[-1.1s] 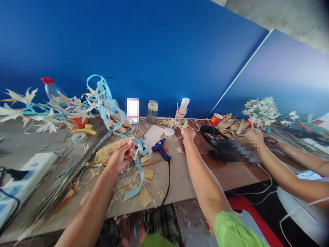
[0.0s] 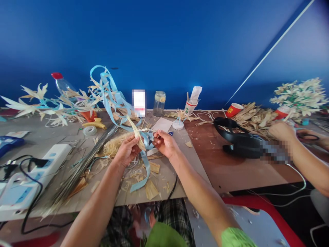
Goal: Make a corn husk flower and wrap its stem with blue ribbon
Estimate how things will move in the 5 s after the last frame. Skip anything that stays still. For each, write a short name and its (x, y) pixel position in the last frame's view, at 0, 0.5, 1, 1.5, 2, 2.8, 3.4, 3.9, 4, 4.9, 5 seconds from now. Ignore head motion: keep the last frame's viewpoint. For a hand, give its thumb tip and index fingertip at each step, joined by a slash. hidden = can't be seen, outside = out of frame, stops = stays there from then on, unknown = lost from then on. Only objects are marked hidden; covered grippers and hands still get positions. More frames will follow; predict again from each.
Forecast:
pale corn husk piece: (136, 132) (134, 131) (144, 131) (157, 128) stops
thin wire stem with husk bud: (138, 140) (136, 139) (140, 141) (142, 137) (138, 137) (138, 137) (144, 138) (139, 137) (139, 137) (145, 142) (145, 142)
thin corn husk strip: (147, 130) (167, 118) (151, 141) (150, 131) (143, 140) (145, 137) (149, 137) (147, 138) (147, 138) (141, 137) (144, 140)
left hand: (140, 137)/(141, 139) (138, 136)/(139, 137) (142, 138)/(145, 136) (143, 139)/(145, 136) (142, 139)/(143, 138) (140, 136)/(140, 135) (146, 139)/(145, 137) (143, 137)/(140, 141) (144, 137)/(140, 142) (150, 142)/(146, 145) (150, 142)/(147, 145)
right hand: (157, 130)/(159, 134) (171, 123)/(170, 121) (144, 142)/(150, 146) (163, 129)/(156, 135) (147, 148)/(143, 151) (148, 141)/(150, 128) (150, 136)/(150, 139) (154, 133)/(154, 137) (156, 132)/(154, 137) (148, 139)/(148, 141) (147, 139)/(148, 142)

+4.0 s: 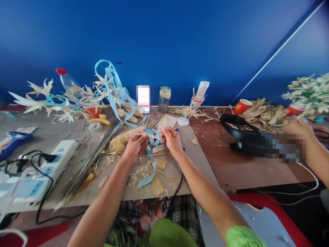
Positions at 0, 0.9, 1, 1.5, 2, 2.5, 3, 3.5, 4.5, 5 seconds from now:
thin wire stem with husk bud: (145, 134) (151, 138) (151, 138) (152, 138) (146, 135) (148, 135) (144, 134) (145, 134) (149, 136) (144, 137)
thin corn husk strip: (153, 134) (147, 134) (150, 136) (160, 134) (184, 118) (151, 136) (151, 137) (151, 138) (156, 138) (146, 143)
left hand: (150, 133)/(146, 138) (156, 138)/(152, 141) (156, 139)/(152, 142) (156, 141)/(153, 143) (148, 137)/(146, 138) (150, 137)/(148, 137) (146, 132)/(147, 134) (147, 134)/(147, 135) (155, 137)/(152, 141) (148, 134)/(146, 138)
right hand: (162, 129)/(160, 133) (153, 135)/(154, 138) (153, 136)/(154, 139) (166, 126)/(167, 131) (188, 118)/(183, 121) (152, 140)/(149, 136) (156, 135)/(154, 144) (154, 134)/(156, 148) (160, 129)/(162, 142) (148, 149)/(140, 147)

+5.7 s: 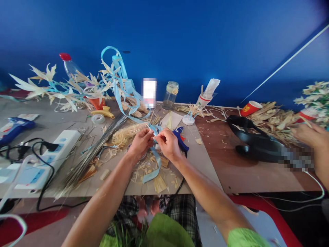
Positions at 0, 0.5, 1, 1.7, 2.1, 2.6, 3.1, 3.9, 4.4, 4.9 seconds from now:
thin wire stem with husk bud: (152, 134) (151, 133) (154, 133) (157, 135) stops
thin corn husk strip: (155, 137) (154, 134) (156, 133) (159, 135) (159, 133) (160, 132) (160, 134) (162, 132) (161, 135) (164, 129)
left hand: (157, 130)/(152, 135) (155, 130)/(152, 135) (157, 131)/(153, 135) (162, 137)/(158, 137) (162, 138)/(159, 136) (159, 137)/(155, 134) (160, 137)/(157, 135) (160, 136)/(159, 136) (161, 138)/(161, 137) (162, 138)/(161, 138)
right hand: (156, 136)/(159, 140) (156, 134)/(163, 143) (156, 133)/(159, 143) (156, 133)/(161, 141) (158, 132)/(162, 139) (163, 131)/(159, 125) (160, 139)/(160, 136) (162, 131)/(165, 139) (163, 129)/(165, 139) (170, 125)/(165, 128)

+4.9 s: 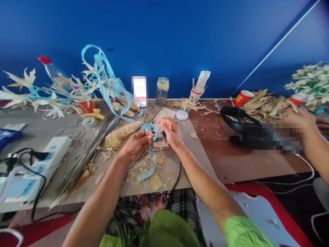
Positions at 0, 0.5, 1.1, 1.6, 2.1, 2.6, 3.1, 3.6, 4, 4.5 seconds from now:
thin wire stem with husk bud: (151, 135) (150, 133) (148, 132) (150, 133) (150, 133) (151, 133) (144, 130) (151, 131) stops
left hand: (154, 137)/(154, 136) (151, 133)/(150, 134) (150, 133)/(148, 131) (152, 134)/(148, 133) (151, 133)/(148, 134) (154, 134)/(151, 130) (146, 128)/(146, 138) (152, 132)/(151, 128) (152, 132)/(150, 131) (154, 132)/(150, 137)
right hand: (161, 122)/(157, 126) (151, 131)/(152, 133) (158, 124)/(158, 128) (152, 132)/(151, 133) (154, 130)/(156, 131) (155, 127)/(157, 129) (152, 130)/(155, 132) (156, 126)/(158, 129) (153, 129)/(155, 130) (150, 132)/(153, 133)

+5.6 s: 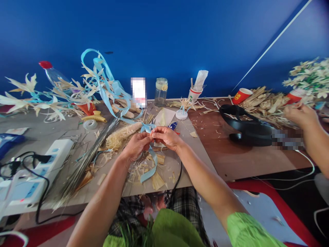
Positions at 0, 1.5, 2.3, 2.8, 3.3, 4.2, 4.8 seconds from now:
thin corn husk strip: (152, 133) (153, 130) (151, 131) (152, 130) (153, 129) (152, 129) (157, 125)
left hand: (154, 136)/(152, 140) (154, 134)/(151, 137) (151, 136)/(149, 140) (152, 135)/(149, 139) (153, 133)/(151, 136) (153, 133)/(150, 136) (149, 134)/(146, 135)
right hand: (151, 135)/(152, 135) (152, 130)/(153, 133) (150, 133)/(151, 134) (150, 135)/(149, 133) (153, 129)/(154, 130) (150, 131)/(151, 133) (162, 121)/(161, 125)

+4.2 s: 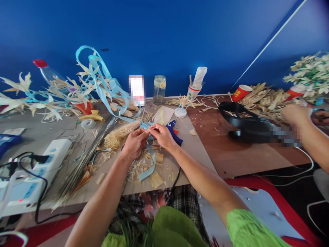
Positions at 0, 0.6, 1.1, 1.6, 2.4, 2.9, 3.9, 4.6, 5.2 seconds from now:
right hand: (148, 130)/(149, 132) (160, 120)/(159, 124) (157, 124)/(155, 127) (152, 130)/(147, 129) (155, 127)/(155, 130) (153, 132)/(148, 128) (151, 128)/(152, 131) (149, 129)/(150, 132) (154, 124)/(153, 127)

